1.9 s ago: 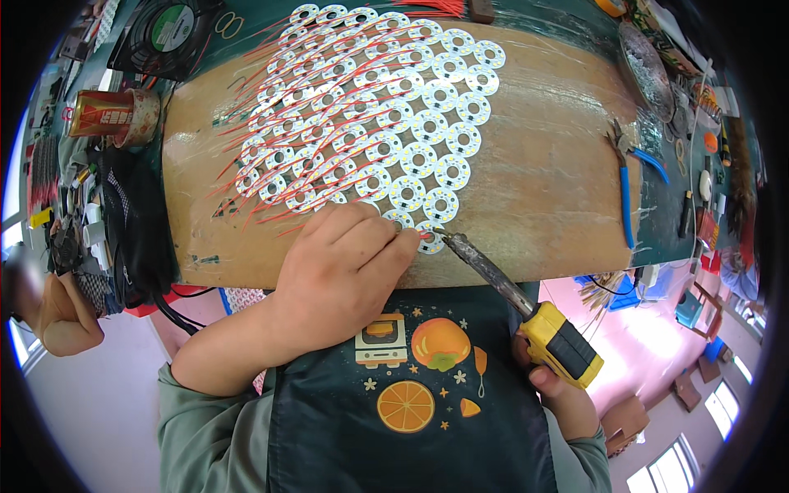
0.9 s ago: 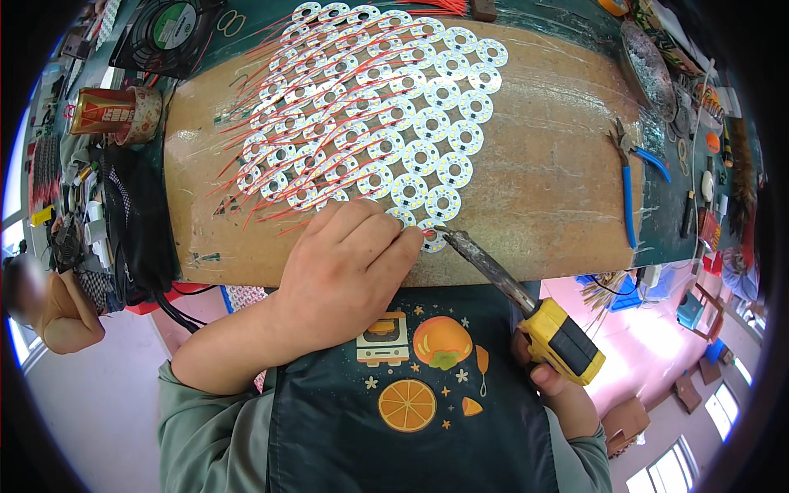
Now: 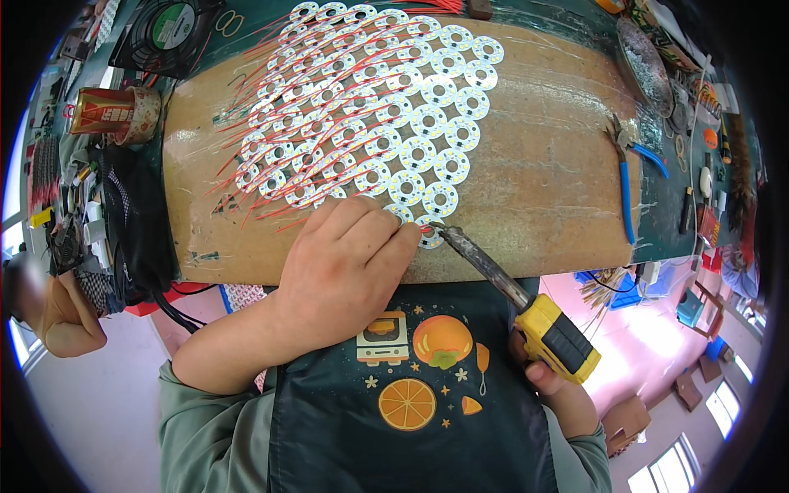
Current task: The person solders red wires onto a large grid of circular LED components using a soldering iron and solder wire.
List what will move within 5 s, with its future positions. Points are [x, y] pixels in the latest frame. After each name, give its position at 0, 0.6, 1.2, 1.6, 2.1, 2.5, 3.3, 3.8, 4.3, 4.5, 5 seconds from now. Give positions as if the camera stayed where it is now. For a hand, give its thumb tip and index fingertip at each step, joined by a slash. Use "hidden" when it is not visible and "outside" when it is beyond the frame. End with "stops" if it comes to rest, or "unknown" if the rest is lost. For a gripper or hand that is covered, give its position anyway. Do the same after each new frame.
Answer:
yellow soldering gun: [541, 318] [550, 330] [546, 331] [546, 330] [553, 325] [536, 291] [534, 286] [602, 242] [614, 202] stops
single red wire: hidden [432, 244] [431, 242] [430, 243] hidden hidden [395, 249] stops
left hand: [384, 252]/[414, 232] [392, 262]/[421, 242] [394, 264]/[421, 245] [394, 264]/[421, 246] [393, 263]/[418, 248] [374, 204]/[393, 191] [372, 210]/[396, 192] [379, 175]/[392, 152] [424, 5]/outside [427, 1]/outside [423, 5]/outside
right hand: [516, 373]/[523, 361] [524, 381]/[531, 363] [518, 378]/[525, 363] [515, 381]/[525, 363] [530, 376]/[526, 360] [513, 351]/[512, 343] [508, 348]/[517, 340] [563, 315]/[556, 266] [595, 281]/[573, 205] stops

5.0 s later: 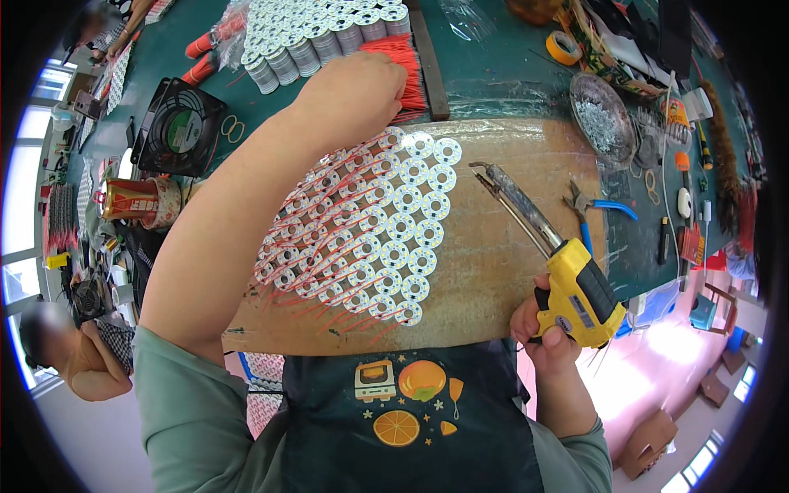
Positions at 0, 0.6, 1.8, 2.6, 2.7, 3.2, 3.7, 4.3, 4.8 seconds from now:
yellow soldering gun: [571, 264] [572, 263] [572, 258] [517, 352] [519, 354] [518, 357] [519, 356] [530, 355] [525, 358]
small bunch of red wires: [404, 84] [407, 83] [389, 84] [390, 292] [390, 296] [390, 295] [390, 296] [392, 305] [411, 292]
left hand: [392, 103]/[381, 96] [392, 97]/[385, 90] [382, 91]/[376, 85] [363, 309]/[374, 288] [365, 319]/[375, 294] [363, 319]/[374, 293] [363, 317]/[374, 294] [360, 315]/[375, 295] [382, 313]/[398, 292]
right hand: [550, 338]/[533, 270] [550, 336]/[535, 269] [551, 336]/[536, 265] [493, 412]/[486, 370] [491, 415]/[488, 373] [492, 410]/[490, 374] [492, 406]/[492, 374] [506, 402]/[508, 388] [501, 402]/[506, 392]

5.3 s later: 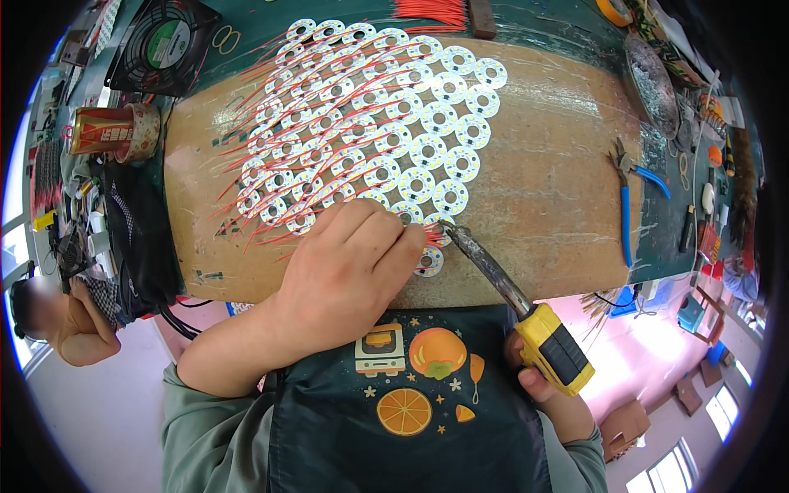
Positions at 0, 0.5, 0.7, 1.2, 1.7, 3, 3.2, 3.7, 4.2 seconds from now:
yellow soldering gun: [540, 328] [546, 336] [546, 339] [542, 339] [555, 339] [537, 308] [536, 307] [543, 310] [543, 315]
small bunch of red wires: [432, 234] [432, 242] [439, 256] [437, 249] [437, 249] [409, 202] [409, 202] [408, 202] [363, 219]
left hand: [392, 257]/[416, 233] [394, 260]/[416, 230] [395, 271]/[423, 248] [395, 268]/[420, 246] [406, 271]/[417, 246] [372, 226]/[393, 201] [371, 226]/[392, 201] [373, 223]/[393, 199] [329, 233]/[344, 211]
right hand: [507, 376]/[516, 364] [512, 383]/[516, 361] [513, 384]/[518, 362] [510, 384]/[519, 363] [514, 391]/[520, 362] [492, 365]/[502, 339] [493, 361]/[507, 343] [506, 365]/[517, 349] [506, 367]/[513, 349]

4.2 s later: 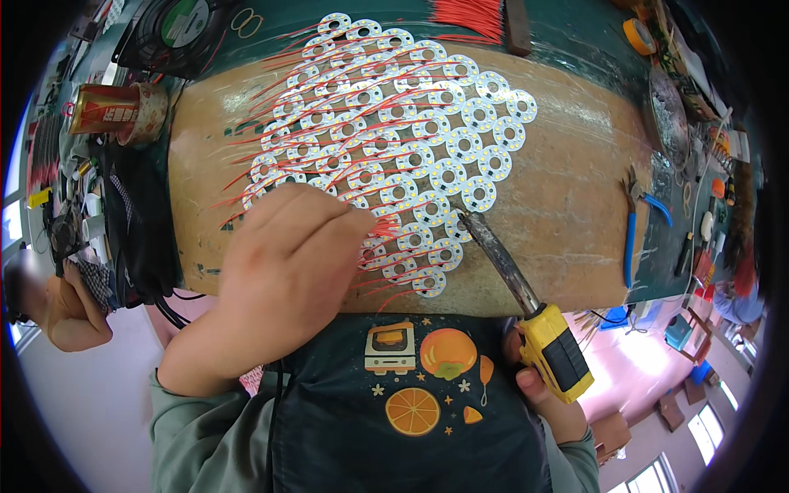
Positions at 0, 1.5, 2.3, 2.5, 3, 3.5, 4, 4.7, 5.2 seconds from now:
yellow soldering gun: [544, 328] [553, 335] [545, 332] [544, 332] [545, 332] [545, 332] [552, 337] [545, 343] [550, 343]
small bunch of red wires: [383, 227] [433, 233] [452, 230] [451, 231] [452, 230] [452, 231] [453, 230] [457, 241] [458, 244]
left hand: [346, 238]/[366, 218] [389, 246]/[419, 223] [416, 248]/[440, 227] [410, 244]/[442, 226] [408, 244]/[442, 227] [412, 243]/[442, 227] [410, 241]/[439, 226] [417, 250]/[446, 240] [418, 251]/[447, 242]
right hand: [507, 377]/[512, 359] [515, 383]/[514, 355] [511, 380]/[514, 368] [509, 379]/[515, 369] [511, 379]/[516, 369] [512, 379]/[516, 369] [520, 386]/[517, 363] stops

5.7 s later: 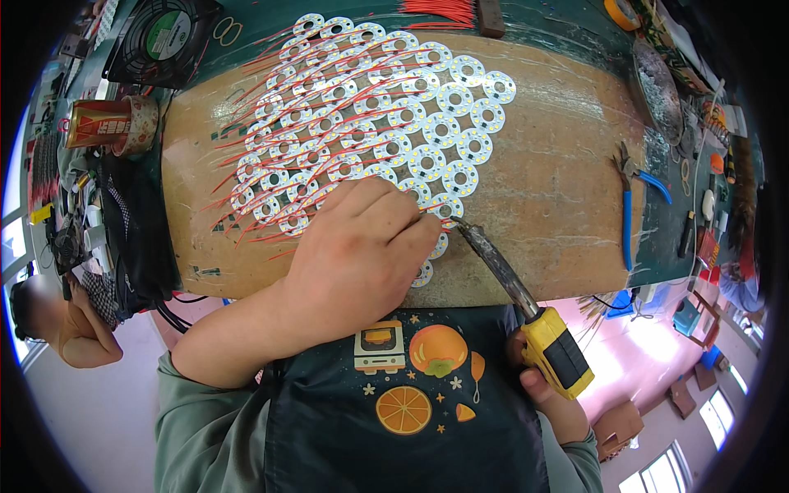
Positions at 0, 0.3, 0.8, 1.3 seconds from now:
yellow soldering gun: [544, 330] [549, 331] [552, 327] [536, 307]
small bunch of red wires: [445, 226] [435, 226] [417, 227] [411, 187]
right hand: [509, 377]/[515, 363] [516, 378]/[517, 362] [517, 378]/[515, 355] [500, 373]/[504, 347]

